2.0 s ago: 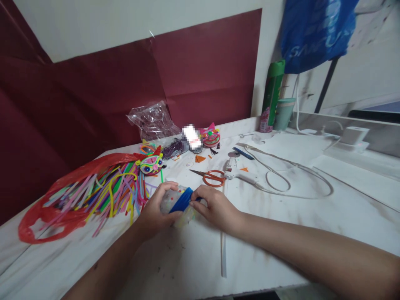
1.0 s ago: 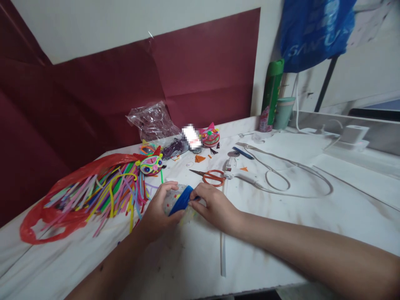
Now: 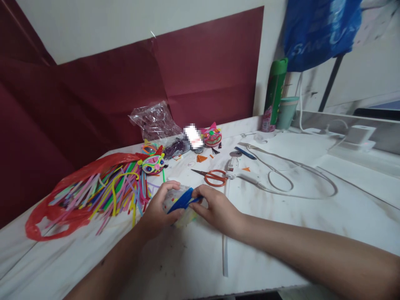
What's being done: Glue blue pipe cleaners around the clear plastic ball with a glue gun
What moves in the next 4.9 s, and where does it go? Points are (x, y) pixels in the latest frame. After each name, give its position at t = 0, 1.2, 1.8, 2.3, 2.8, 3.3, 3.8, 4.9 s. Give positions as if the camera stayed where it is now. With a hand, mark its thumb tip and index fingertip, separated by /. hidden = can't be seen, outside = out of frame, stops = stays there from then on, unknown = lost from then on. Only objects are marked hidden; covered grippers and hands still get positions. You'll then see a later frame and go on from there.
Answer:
clear plastic ball: (181, 204) (174, 200) (171, 195) (171, 194) (172, 195) stops
blue pipe cleaner: (186, 201) (175, 191) (164, 186) (163, 185) (166, 187) (178, 192) stops
white glue gun: (234, 171) (234, 171) (233, 169) (232, 168) (224, 178) (212, 194) stops
left hand: (185, 209)/(179, 190) (174, 200)/(170, 183) (166, 190)/(163, 179) (164, 188)/(161, 180) (167, 194)/(163, 181) (176, 201)/(168, 181) stops
right hand: (194, 204)/(193, 202) (202, 186)/(200, 184) (220, 158)/(217, 159) (240, 178)/(239, 176) unknown

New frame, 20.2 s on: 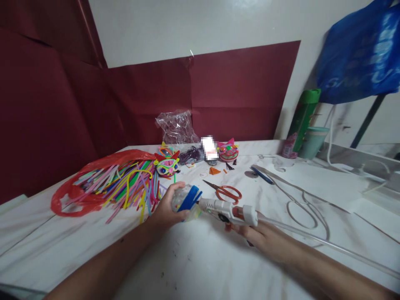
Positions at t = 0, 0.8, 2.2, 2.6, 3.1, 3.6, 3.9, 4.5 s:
white glue gun: (228, 212) (229, 206) (255, 194) stops
left hand: (190, 212)/(184, 187) (190, 212)/(184, 187) (189, 216)/(188, 191) (191, 215)/(189, 190) (191, 213)/(190, 191) stops
right hand: (235, 223)/(228, 230) (236, 219)/(229, 226) (205, 205)/(203, 209) (205, 204)/(203, 209) (203, 207)/(202, 207) (204, 207)/(204, 208) stops

